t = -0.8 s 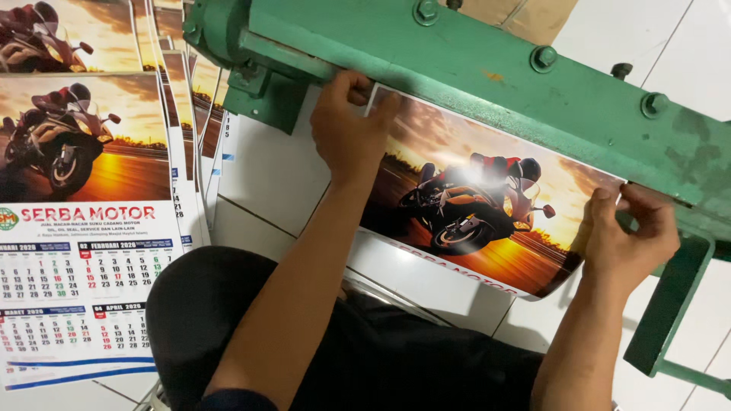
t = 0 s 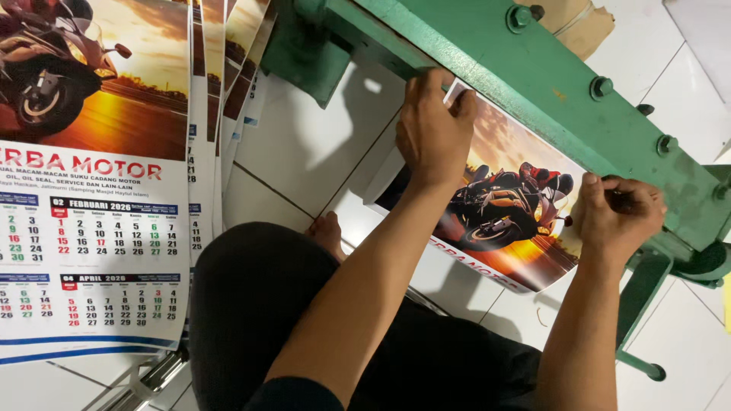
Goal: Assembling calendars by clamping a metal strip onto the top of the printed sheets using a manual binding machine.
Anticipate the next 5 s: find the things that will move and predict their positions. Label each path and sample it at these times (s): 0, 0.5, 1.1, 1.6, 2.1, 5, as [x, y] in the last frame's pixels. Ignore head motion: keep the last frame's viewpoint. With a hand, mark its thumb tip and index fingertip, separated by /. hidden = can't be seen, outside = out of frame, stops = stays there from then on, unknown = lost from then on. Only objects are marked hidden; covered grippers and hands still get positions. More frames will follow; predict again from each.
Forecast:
motorcycle calendar sheet: [503, 194] [509, 202] [513, 205] [518, 203] [522, 207] [595, 188]
left hand: [467, 102]/[453, 90] [471, 99]/[455, 89] [472, 98]/[457, 91] [466, 106]/[449, 97] [482, 103]/[459, 103] [581, 176]/[589, 126]
right hand: [593, 186]/[604, 191] [592, 184]/[604, 189] [592, 185]/[606, 196] [602, 190]/[621, 198] [597, 186]/[612, 196] unknown

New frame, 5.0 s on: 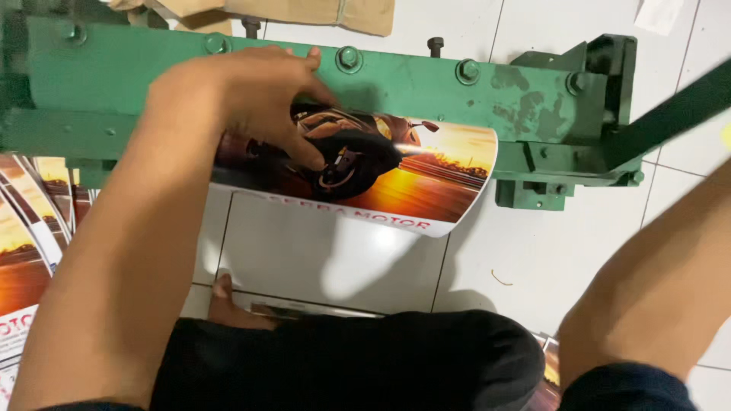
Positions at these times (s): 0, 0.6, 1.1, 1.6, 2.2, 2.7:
motorcycle calendar sheet: [360, 171] [339, 213] [345, 181] [339, 173] [338, 177] [333, 177]
green binding machine lever: hidden [549, 250] [552, 248] [561, 258] [574, 263] [588, 267]
left hand: [314, 177]/[331, 110] [314, 240]/[330, 200] [324, 203]/[335, 174] [320, 199]/[328, 158] [349, 225]/[321, 159] [351, 227]/[320, 157]

